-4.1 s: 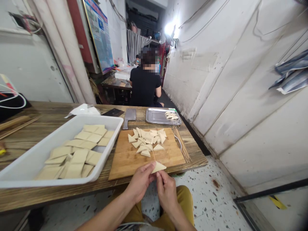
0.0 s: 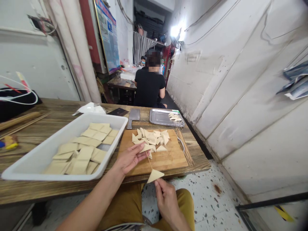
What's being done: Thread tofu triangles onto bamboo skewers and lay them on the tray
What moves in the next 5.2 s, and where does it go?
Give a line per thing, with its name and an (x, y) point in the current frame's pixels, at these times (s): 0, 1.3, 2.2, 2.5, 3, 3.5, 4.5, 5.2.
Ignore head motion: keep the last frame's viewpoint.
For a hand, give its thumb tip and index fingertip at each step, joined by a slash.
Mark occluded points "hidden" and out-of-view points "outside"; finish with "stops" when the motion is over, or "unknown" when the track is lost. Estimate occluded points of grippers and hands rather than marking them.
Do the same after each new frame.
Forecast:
bamboo skewer: (151, 167) (153, 168) (156, 165) (163, 163) (164, 163) (163, 164) (150, 166) (150, 167)
tofu triangle: (154, 175) (156, 175) (157, 171) (163, 168) (165, 169) (164, 170) (155, 176) (155, 177)
tofu triangle: (146, 148) (148, 150) (156, 158) (162, 157) (163, 159) (163, 160) (151, 166) (151, 167)
tofu triangle: (150, 154) (150, 154) (150, 154) (150, 154) (149, 153) (150, 151) (144, 146) (144, 146)
left hand: (143, 146)/(146, 143) (146, 150)/(148, 147) (154, 157)/(155, 154) (146, 149)/(144, 145) (150, 156)/(147, 149) (152, 154)/(150, 149) (140, 146)/(140, 145) (141, 146)/(140, 145)
right hand: (156, 183)/(154, 191) (158, 183)/(153, 192) (159, 178)/(156, 187) (164, 176)/(161, 184) (166, 176)/(162, 183) (165, 177)/(162, 185) (157, 184)/(153, 191) (157, 184)/(153, 193)

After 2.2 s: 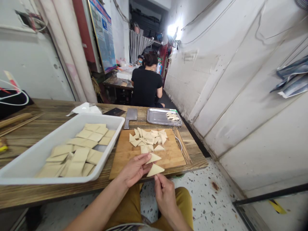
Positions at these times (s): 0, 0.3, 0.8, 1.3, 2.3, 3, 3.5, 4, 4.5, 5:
bamboo skewer: (154, 165) (160, 163) (161, 162) (160, 163) (147, 166) stops
tofu triangle: (155, 170) (161, 167) (163, 168) (162, 170) (153, 176) (153, 177) (152, 176) stops
tofu triangle: (154, 158) (159, 157) (161, 158) (160, 159) (149, 166) stops
left hand: (151, 157)/(153, 154) (143, 149)/(142, 145) (148, 156)/(144, 148) (150, 154)/(148, 149) (138, 146)/(138, 145) (138, 146)/(137, 145) (138, 146)/(138, 145) (139, 147)/(140, 145) (141, 147)/(141, 147) (140, 148)/(140, 149)
right hand: (156, 178)/(153, 186) (162, 175)/(159, 183) (163, 175)/(160, 182) (163, 177)/(160, 184) (155, 183)/(151, 190) (155, 184)/(151, 192) (154, 183)/(150, 191) (154, 182)/(150, 190) (153, 183)/(150, 191) (152, 183)/(149, 192)

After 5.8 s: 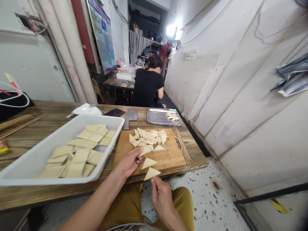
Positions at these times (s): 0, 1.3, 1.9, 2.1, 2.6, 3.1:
tofu triangle: (152, 173) (154, 168) (156, 165) (152, 166) (150, 169) (152, 167)
tofu triangle: (148, 163) (150, 156) (151, 156) (150, 158) (147, 160) (150, 158)
left hand: (144, 149)/(144, 149) (155, 160)/(156, 160) (155, 161)/(156, 164) (149, 153)/(151, 153) (147, 151)/(147, 151) (150, 154)/(152, 154)
right hand: (153, 180)/(149, 188) (154, 175)/(149, 181) (155, 176)/(149, 178) (155, 177)/(149, 182) (152, 180)/(146, 185) (154, 178)/(148, 183)

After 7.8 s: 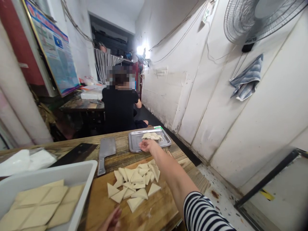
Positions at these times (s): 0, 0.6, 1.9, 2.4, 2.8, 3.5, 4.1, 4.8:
bamboo skewer: hidden hidden hidden hidden hidden (179, 166) (183, 180) (164, 219)

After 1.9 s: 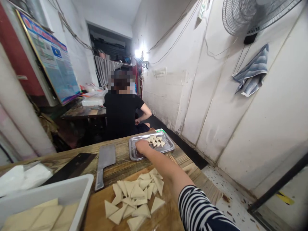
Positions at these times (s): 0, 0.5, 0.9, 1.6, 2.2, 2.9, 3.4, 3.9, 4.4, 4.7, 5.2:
bamboo skewer: hidden hidden hidden (185, 173) (189, 192) outside outside outside outside outside outside
tofu triangle: hidden hidden hidden hidden (131, 200) (124, 205) (126, 225) (129, 218) (130, 221) (132, 220) (131, 225)
right hand: (134, 148)/(136, 145) (136, 142)/(137, 140) (175, 159)/(179, 159) (191, 174)/(190, 179) (197, 209)/(194, 207) outside outside outside outside outside outside

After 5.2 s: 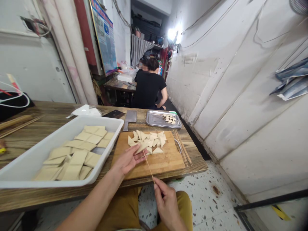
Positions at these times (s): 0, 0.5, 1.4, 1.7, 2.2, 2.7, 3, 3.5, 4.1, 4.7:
bamboo skewer: (148, 166) (147, 166) (149, 167) (150, 167) (156, 166) (159, 162) (161, 163) (162, 164) (151, 165) (150, 168)
tofu triangle: (141, 148) (142, 148) (146, 151) (146, 152) (156, 164) (160, 166) (162, 168) (163, 168) (153, 173) (153, 176)
tofu triangle: hidden hidden hidden hidden hidden (145, 141) (145, 141) (146, 141) (143, 144) (141, 147)
left hand: (141, 146)/(141, 146) (140, 147)/(141, 146) (145, 149)/(144, 149) (145, 149)/(146, 149) (155, 161)/(156, 160) (151, 152)/(152, 148) (150, 152)/(152, 152) (149, 141)/(151, 140) (140, 142)/(142, 138) (140, 145)/(141, 140)
right hand: (155, 186)/(150, 179) (153, 188)/(148, 180) (155, 186)/(149, 178) (155, 185)/(150, 177) (159, 176)/(153, 174) (162, 175)/(158, 173) (165, 176)/(160, 174) (165, 178)/(161, 175) (156, 182)/(150, 181) (157, 185)/(150, 183)

